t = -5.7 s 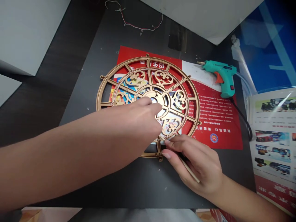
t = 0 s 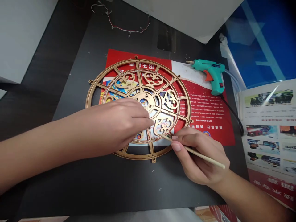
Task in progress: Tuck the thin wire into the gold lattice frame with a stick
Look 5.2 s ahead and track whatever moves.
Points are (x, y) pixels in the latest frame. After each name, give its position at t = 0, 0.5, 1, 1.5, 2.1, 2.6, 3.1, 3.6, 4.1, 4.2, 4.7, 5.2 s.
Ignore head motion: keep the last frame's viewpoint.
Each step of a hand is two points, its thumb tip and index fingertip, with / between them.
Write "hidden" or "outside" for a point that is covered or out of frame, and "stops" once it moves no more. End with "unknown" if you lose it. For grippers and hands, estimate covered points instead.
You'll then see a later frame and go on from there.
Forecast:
thin wooden stick: (194, 152) (196, 151) (195, 150) (194, 149) (193, 140) (192, 138) (192, 137) (192, 138) (196, 137) (204, 136) (220, 127) (194, 117)
left hand: (140, 124)/(143, 132) (143, 130)/(144, 133) (142, 127)/(142, 131) (142, 132)/(143, 137) (137, 137)/(145, 142) (135, 138)/(148, 138) (139, 138)/(145, 145) (140, 141)/(150, 141) (141, 85)/(128, 92) (122, 59)/(115, 68) (77, 29)/(85, 34) (87, 45)/(93, 48)
right hand: (172, 141)/(171, 150) (173, 141)/(172, 149) (173, 141)/(173, 150) (172, 141)/(171, 149) (172, 134)/(173, 140) (172, 132)/(173, 140) (172, 132)/(174, 138) (173, 132)/(174, 139) (177, 130)/(178, 138) (184, 130)/(183, 138) (195, 114)/(188, 110) (186, 114)/(177, 105)

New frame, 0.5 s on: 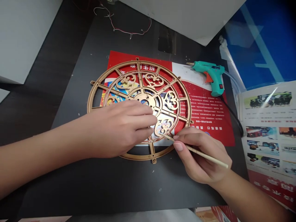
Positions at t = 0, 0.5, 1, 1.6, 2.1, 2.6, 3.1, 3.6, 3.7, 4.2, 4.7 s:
thin wooden stick: (196, 151) (195, 151) (194, 149) (193, 141) (192, 139) (193, 138) (193, 138) (196, 138) (205, 137) (220, 128) (194, 118)
left hand: (144, 131)/(145, 134) (143, 128)/(143, 132) (143, 133)/(144, 137) (138, 137)/(146, 142) (136, 138)/(149, 138) (140, 138)/(146, 145) (141, 142)/(151, 142) (143, 87)/(129, 93) (125, 61)/(117, 70) (81, 32)/(88, 36) (90, 47)/(95, 50)
right hand: (174, 141)/(173, 150) (173, 141)/(174, 150) (172, 141)/(172, 149) (173, 135)/(173, 141) (172, 133)/(174, 140) (173, 133)/(174, 139) (174, 133)/(175, 140) (178, 131)/(178, 139) (185, 131)/(184, 138) (195, 115)/(188, 111) (187, 115)/(178, 106)

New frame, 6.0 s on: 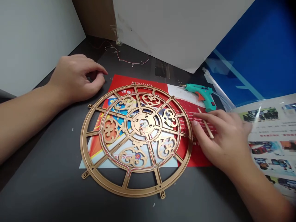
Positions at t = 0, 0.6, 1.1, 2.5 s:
left hand: (101, 75)/(105, 75) (104, 76)/(109, 77) (105, 76)/(110, 76) (107, 78)/(112, 77)
right hand: (194, 121)/(192, 119) (183, 136)/(176, 133) (148, 134)/(149, 141) (180, 110)/(184, 114)

